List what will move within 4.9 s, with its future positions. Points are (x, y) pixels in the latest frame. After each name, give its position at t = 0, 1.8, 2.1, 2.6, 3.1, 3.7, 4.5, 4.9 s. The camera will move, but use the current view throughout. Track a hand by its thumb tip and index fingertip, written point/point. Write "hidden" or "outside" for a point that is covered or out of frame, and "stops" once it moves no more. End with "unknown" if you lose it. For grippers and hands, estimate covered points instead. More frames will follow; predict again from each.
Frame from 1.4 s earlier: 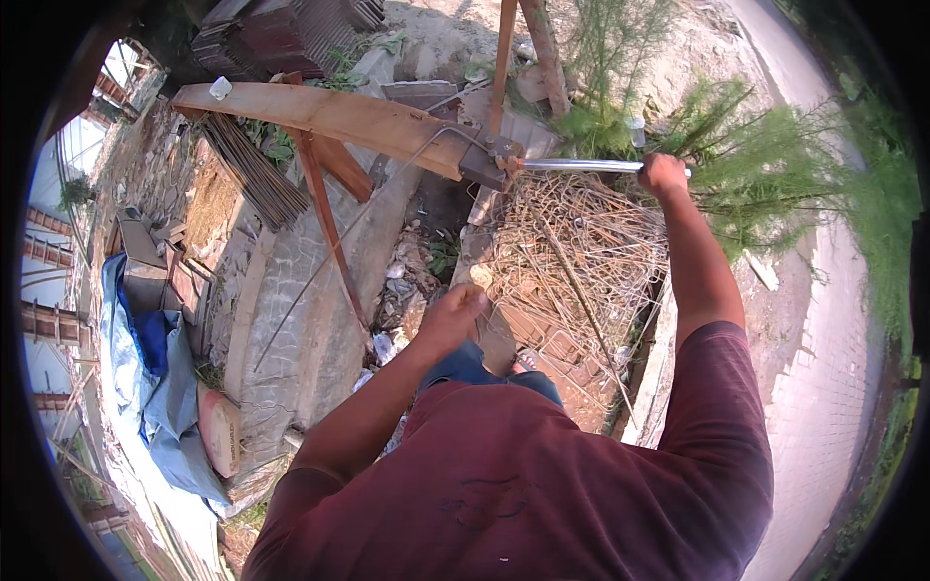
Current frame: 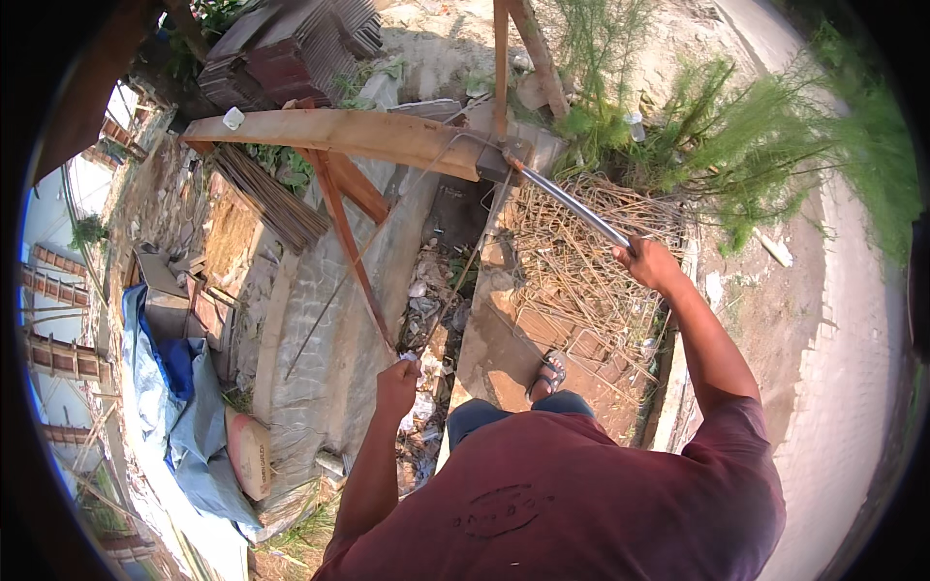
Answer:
chrome-handled rebar bending tool: (575, 208) (569, 233) (548, 227) (589, 204) (709, 162) (639, 126) (606, 87) (556, 163)
bent rusty steel rebar: (468, 264) (427, 242) (429, 225) (467, 234) (436, 114) (404, 160) (331, 105) (365, 142)
left hand: (417, 364)/(412, 372) (425, 298)/(419, 303) (416, 288)/(411, 294) (434, 287)/(426, 305) (430, 229)/(446, 249) (341, 154)/(388, 131) (146, 121)/(180, 102) (223, 134)/(242, 126)
right hand: (615, 246)/(633, 255) (604, 268)/(608, 287) (576, 280)/(583, 300) (612, 283)/(629, 288) (633, 214)/(638, 224) (582, 200)/(585, 206) (571, 142)/(575, 134) (551, 175)/(557, 165)

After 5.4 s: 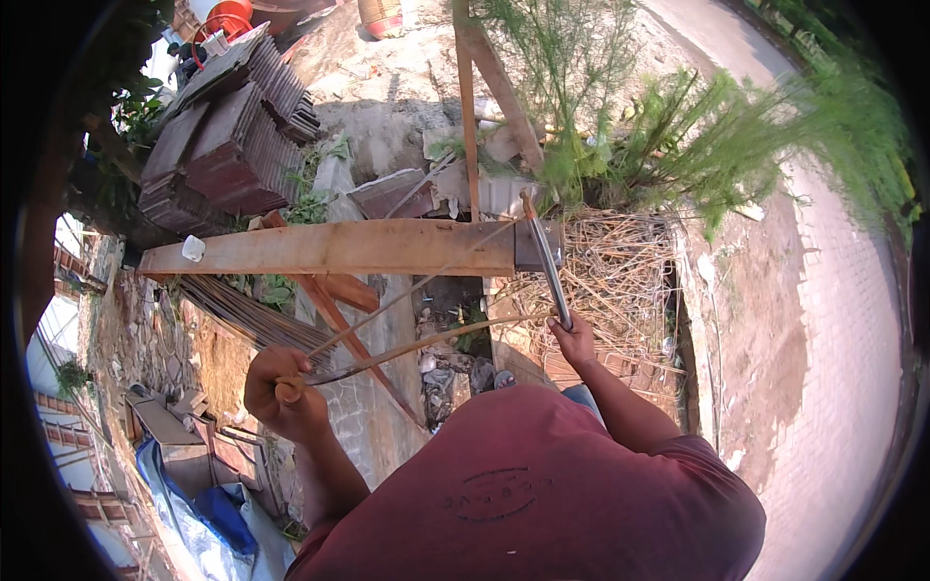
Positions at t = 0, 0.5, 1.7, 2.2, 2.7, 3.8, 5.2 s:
chrome-handled rebar bending tool: (548, 261) (578, 153) (572, 205) (545, 198) (615, 224) (605, 210) (623, 299)
bent rusty steel rebar: (407, 312) (412, 296) (444, 260) (447, 263) (463, 269) (473, 275) hidden
left hand: (290, 401)/(292, 376) (290, 407)/(286, 362) (349, 261)/(349, 264) (369, 242)/(342, 231) (365, 238)/(338, 230) (358, 240)/(332, 232) unknown
right hand: (552, 320)/(556, 313) (580, 224)/(583, 211) (606, 257)/(623, 256) (576, 249)/(590, 247) (657, 246)/(669, 247) (617, 158)/(615, 158) (680, 307)/(682, 310)

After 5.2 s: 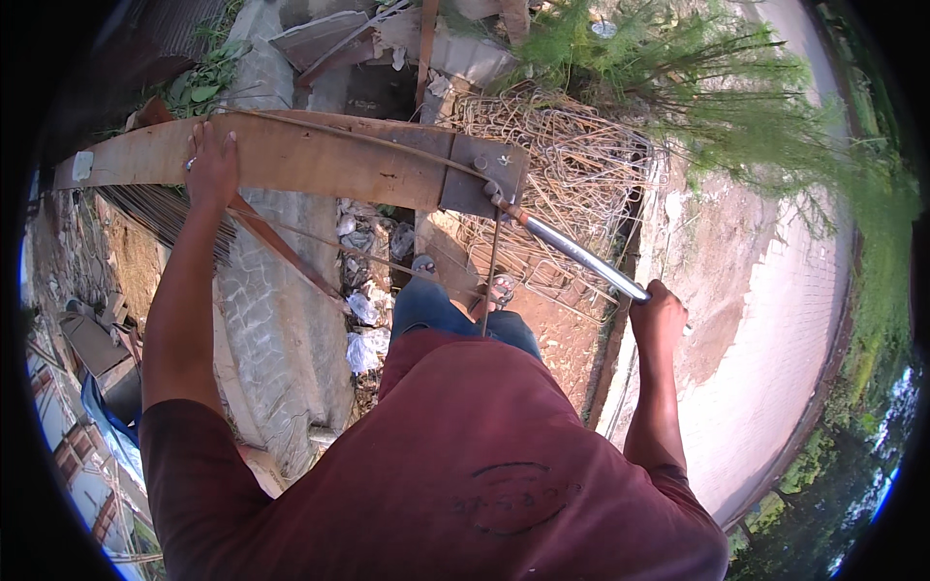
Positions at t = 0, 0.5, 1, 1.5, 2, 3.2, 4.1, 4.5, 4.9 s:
chrome-handled rebar bending tool: (578, 254) (592, 236) (575, 260) (556, 276) (586, 249) (563, 236) (607, 209) (589, 231) (493, 202)
right hand: (643, 295)/(644, 300) (660, 260)/(669, 269) (619, 299)/(647, 313) (578, 330)/(600, 353) (604, 311)/(622, 323) (592, 295)/(610, 304) (652, 240)/(678, 236) (618, 280)/(641, 281) (505, 285)/(513, 284)

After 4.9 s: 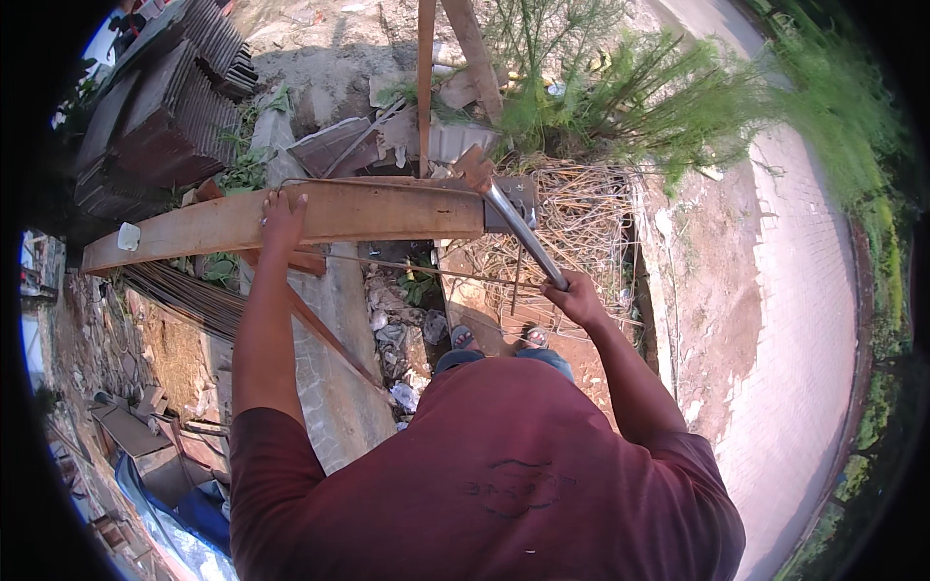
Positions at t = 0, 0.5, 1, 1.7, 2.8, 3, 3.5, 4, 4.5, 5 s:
chrome-handled rebar bending tool: (519, 228) (591, 171) (660, 107) (571, 166) (620, 209) (614, 202) (600, 185) (556, 148) (563, 159) (544, 152)
bent rusty steel rebar: (407, 222) (405, 213) (396, 175) (400, 224) (405, 219) (407, 220) (402, 226) (404, 224) stops
left hand: (299, 198)/(276, 191) (264, 215)/(252, 204) (242, 154)/(240, 159) (278, 202)/(269, 203) (436, 221)/(415, 181) (433, 218)/(412, 179) (423, 222)/(405, 184) unknown
right hand: (545, 288)/(550, 289) (575, 258)/(576, 266) (605, 160)/(602, 172) (553, 207)/(561, 219) (623, 260)/(635, 273) (649, 233)/(662, 241) (643, 179)/(649, 171) (572, 106)/(572, 101) (592, 115)/(590, 115) (581, 96)/(579, 95)

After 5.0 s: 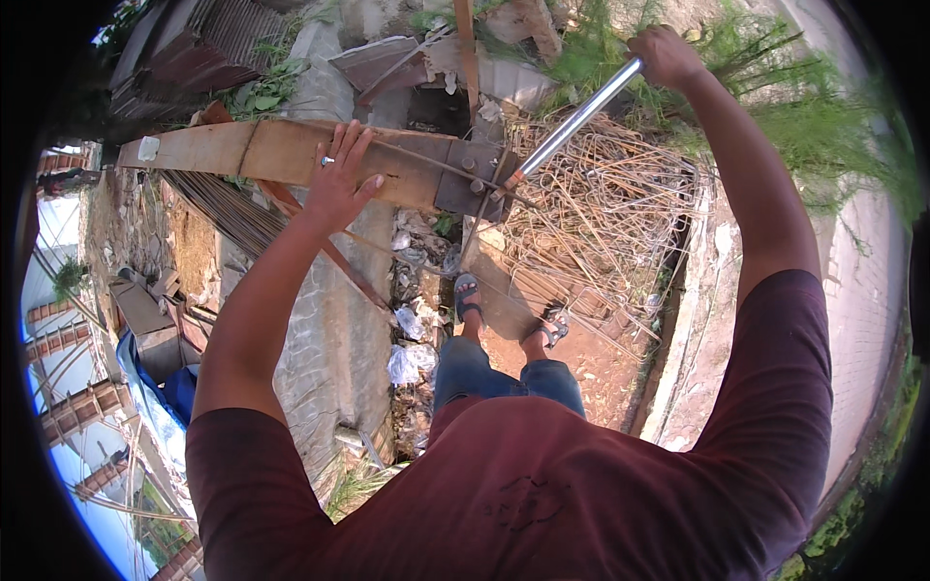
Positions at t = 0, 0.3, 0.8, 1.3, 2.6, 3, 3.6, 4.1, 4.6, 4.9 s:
chrome-handled rebar bending tool: (578, 116) (580, 125) (588, 126) (604, 213) (656, 298) (634, 279) (647, 279) (603, 298) (614, 250) (622, 268)
bent rusty steel rebar: (371, 174) (363, 178) (361, 175) (373, 179) (348, 210) (408, 280) (400, 264) (405, 270) stops
left hand: (379, 178)/(368, 132) (380, 176)/(370, 130) (384, 179)/(371, 132) (379, 175)/(369, 129) (377, 245)/(369, 234) (348, 192)/(350, 198) (367, 204)/(365, 215) stops
right hand: (643, 58)/(641, 56) (650, 72)/(652, 69) (657, 73)/(651, 68) (693, 240)/(698, 235) (671, 357)/(678, 368) (650, 340)/(661, 351) (656, 348)/(663, 354) (654, 357)/(669, 356) (666, 316)/(683, 316) (669, 337)/(677, 343)

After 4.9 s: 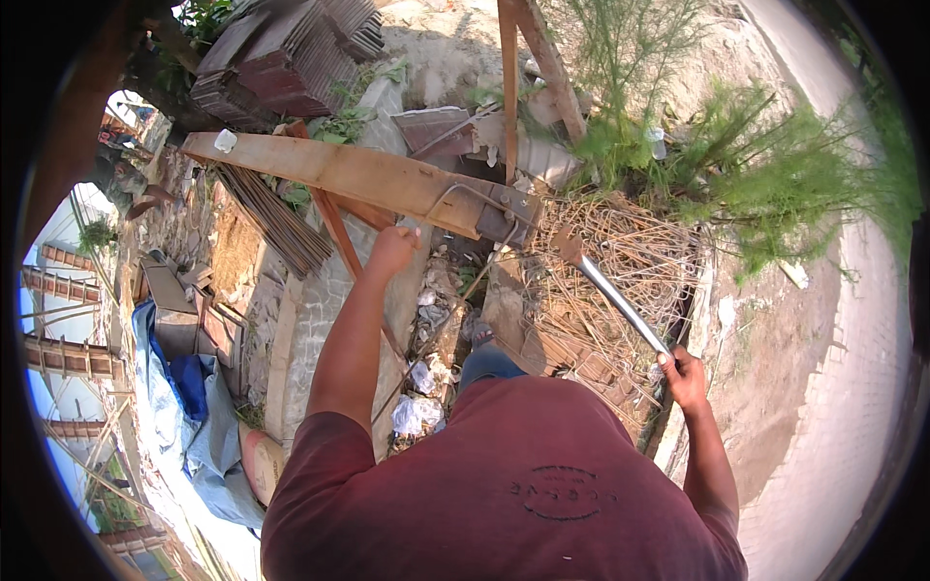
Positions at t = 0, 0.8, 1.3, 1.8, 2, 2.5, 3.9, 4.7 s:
chrome-handled rebar bending tool: (618, 301) (633, 216) (610, 183) (618, 189) (612, 186) (589, 274) (556, 300) (608, 440)
bent rusty steel rebar: (440, 290) (460, 299) (470, 317) (468, 301) (445, 298) (439, 294) (450, 280) (466, 264)
left hand: (418, 231)/(415, 245) (425, 237)/(424, 248) (427, 240)/(422, 256) (427, 238)/(425, 254) (422, 233)/(418, 250) (431, 223)/(429, 244) (437, 219)/(437, 238) (451, 303)/(444, 309)
right hand: (658, 357)/(667, 368) (667, 219)/(671, 213) (627, 159)/(630, 154) (651, 170)/(645, 164) (660, 169)/(660, 165) (627, 323)/(649, 337) (567, 351)/(585, 373) (596, 470)/(601, 477)

